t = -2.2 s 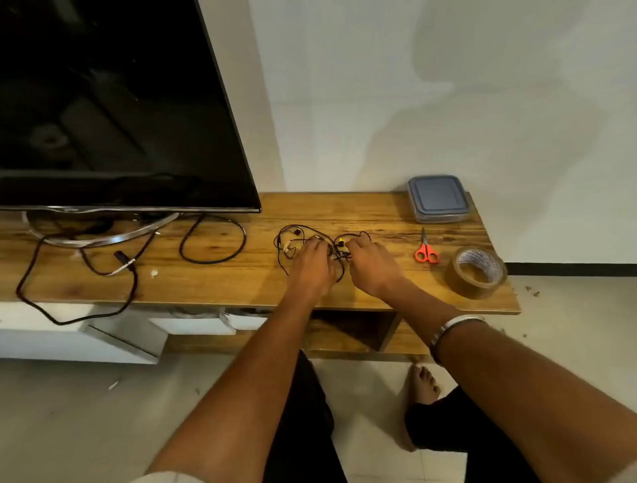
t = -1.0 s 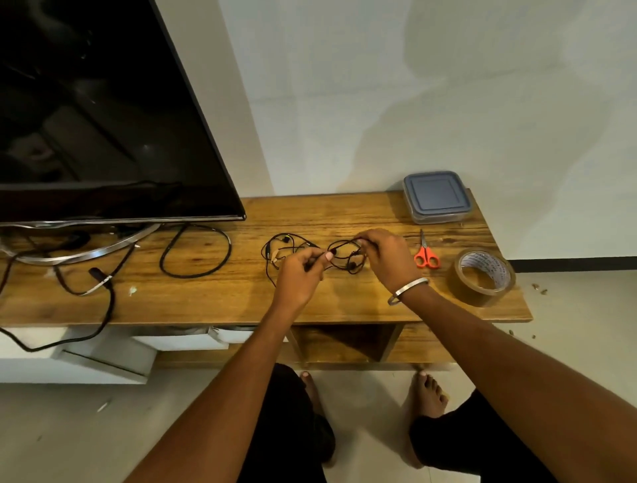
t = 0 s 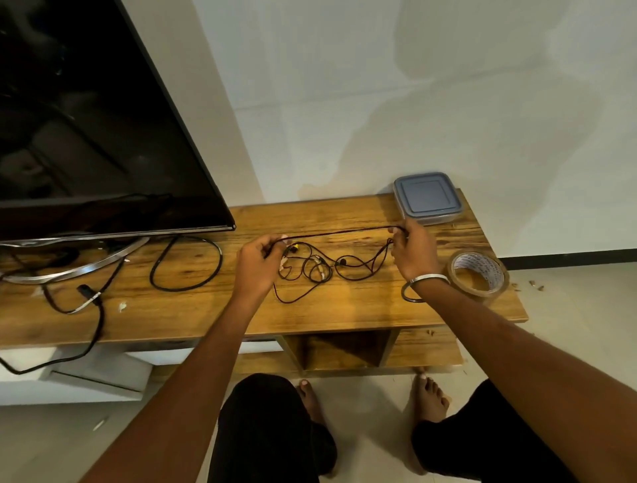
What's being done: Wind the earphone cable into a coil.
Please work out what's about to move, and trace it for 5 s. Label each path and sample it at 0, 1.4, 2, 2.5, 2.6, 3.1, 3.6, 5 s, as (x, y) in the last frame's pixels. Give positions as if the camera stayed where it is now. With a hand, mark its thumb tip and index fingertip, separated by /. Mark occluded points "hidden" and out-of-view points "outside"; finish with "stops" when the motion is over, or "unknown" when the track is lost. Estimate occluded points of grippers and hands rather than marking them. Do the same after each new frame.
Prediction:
black earphone cable with metal clip: (336, 255) (349, 263) (343, 260) (350, 261) (351, 264) (345, 270) (336, 254) (338, 244)
left hand: (282, 240)/(289, 237) (340, 256)/(342, 227) (323, 235)/(334, 241) (331, 252)/(340, 263) (338, 256)/(345, 273) (347, 254)/(344, 249) (292, 229)/(297, 229) (284, 213)/(292, 211)
right hand: (398, 228)/(392, 229) (350, 248)/(349, 236) (358, 252)/(346, 250) (374, 249)/(372, 247) (371, 250)/(371, 247) (356, 250)/(359, 244) (400, 246)/(388, 242) (393, 200)/(380, 201)

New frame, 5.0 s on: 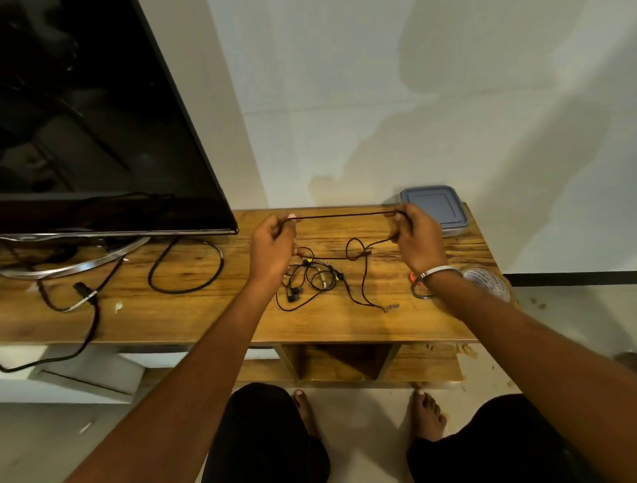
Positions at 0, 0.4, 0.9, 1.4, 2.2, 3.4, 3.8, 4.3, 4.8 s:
black earphone cable with metal clip: (343, 254) (352, 264) (348, 271) (348, 276) (349, 280) (357, 280) (352, 285) (358, 279) (353, 278)
left hand: (290, 219)/(298, 218) (286, 226)/(292, 225) (312, 235)/(325, 247) (333, 255)/(343, 270) (329, 242)/(339, 251) (327, 244)/(331, 254) (352, 242)/(354, 250) (339, 243)/(345, 252) (351, 237)/(353, 245)
right hand: (401, 212)/(388, 212) (417, 213)/(407, 219) (378, 264)/(361, 232) (366, 243)/(355, 247) (358, 251)/(355, 240) (397, 238)/(398, 238) (352, 250)/(366, 203) (384, 227)/(378, 229) (365, 250)/(365, 216)

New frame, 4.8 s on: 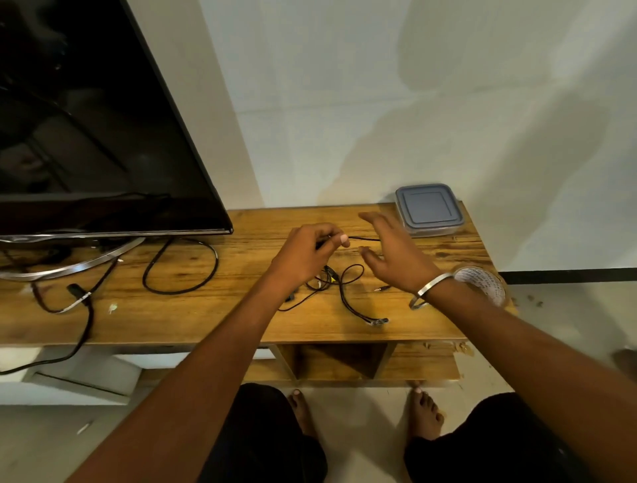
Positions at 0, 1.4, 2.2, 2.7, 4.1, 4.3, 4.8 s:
black earphone cable with metal clip: (346, 277) (348, 280) (332, 271) (357, 258) (357, 259) (360, 261) (358, 280)
left hand: (344, 236)/(347, 244) (338, 240)/(339, 251) (340, 243)/(342, 251) (326, 242)/(330, 252) (327, 258)/(325, 260) (329, 258)/(327, 261) (341, 264)/(340, 267)
right hand: (358, 248)/(358, 215) (386, 232)/(367, 221) (345, 252)/(334, 238) (394, 235)/(382, 231) (393, 242)/(392, 244) (392, 254)/(390, 250) (342, 265)/(337, 257)

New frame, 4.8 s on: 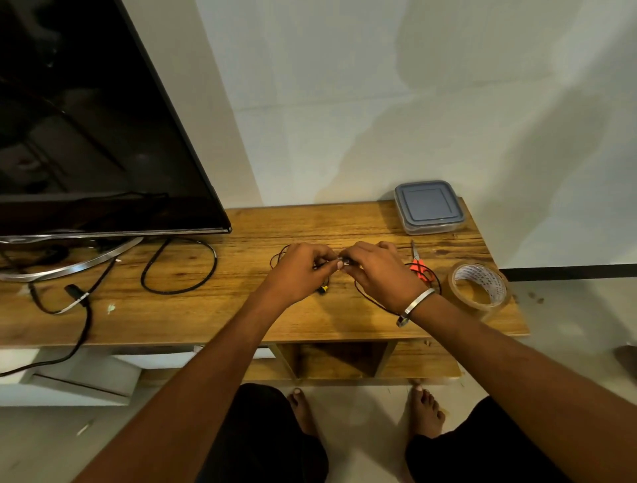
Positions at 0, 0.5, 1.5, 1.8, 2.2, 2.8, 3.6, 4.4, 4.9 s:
left hand: (340, 262)/(340, 265) (332, 259)/(333, 267) (331, 260)/(333, 267) (335, 261)/(335, 269) (332, 262)/(333, 270) (340, 254)/(341, 261) (331, 262)/(333, 272) (339, 260)/(348, 274) (327, 241)/(336, 251)
right hand: (342, 263)/(337, 256) (371, 254)/(367, 249) (364, 255)/(361, 250) (342, 262)/(338, 262) (367, 252)/(363, 254) (344, 257)/(340, 256) (381, 238)/(374, 239) (378, 245)/(373, 249) (364, 263)/(362, 271)

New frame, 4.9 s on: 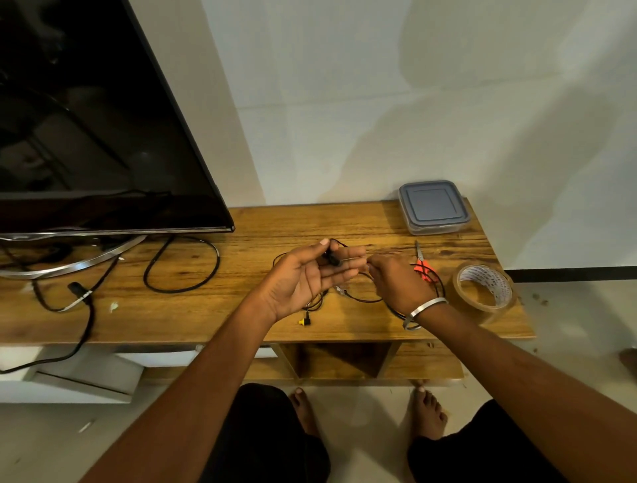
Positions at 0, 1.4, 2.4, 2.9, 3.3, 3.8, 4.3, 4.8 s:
black earphone cable with metal clip: (358, 279) (359, 296) (360, 295) (351, 281) (347, 278) (349, 282) (342, 290) (349, 287)
left hand: (331, 241)/(341, 251) (333, 265)/(344, 270) (348, 283)/(350, 298) (329, 261)/(334, 275) (324, 247)/(335, 259) (332, 249)/(346, 254) (334, 259)/(347, 265) (346, 285)/(355, 294)
right hand: (368, 264)/(366, 272) (343, 291)/(346, 297) (351, 272)/(350, 275) (358, 270)/(354, 279) (358, 285)/(354, 292) (346, 297)/(341, 313) (343, 297)/(343, 314) (356, 281)/(352, 291)

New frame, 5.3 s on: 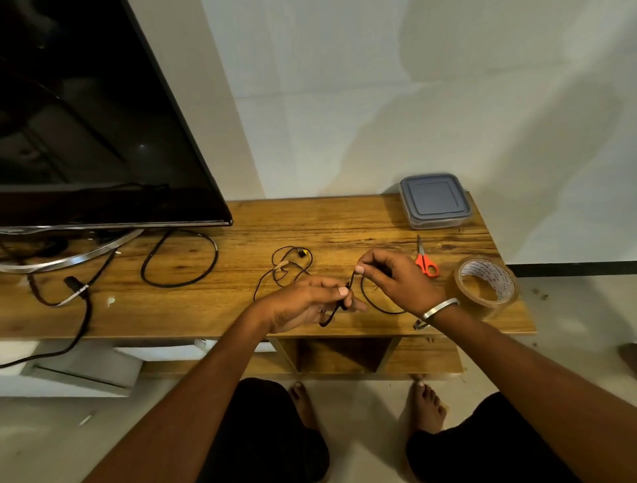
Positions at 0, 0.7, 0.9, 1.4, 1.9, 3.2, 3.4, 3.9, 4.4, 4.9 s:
black earphone cable with metal clip: (350, 291) (342, 274) (337, 265) (332, 273) (337, 278) (341, 262) (340, 254) (332, 263) (336, 275) (340, 294)
left hand: (348, 291)/(348, 304) (341, 249)/(344, 261) (332, 237)/(343, 244) (339, 252)/(352, 256) (341, 280)/(350, 289) (344, 236)/(352, 249) (337, 234)/(353, 238) (341, 262)/(348, 275) (340, 278)/(340, 297) (349, 283)/(354, 307)
right hand: (356, 267)/(356, 271) (357, 277)/(347, 279) (351, 284)/(343, 293) (344, 292)/(335, 301) (356, 273)/(350, 281) (360, 274)/(355, 283) (348, 289)/(336, 290) (346, 289)/(336, 293) (352, 280)/(347, 284) (361, 272)/(358, 275)

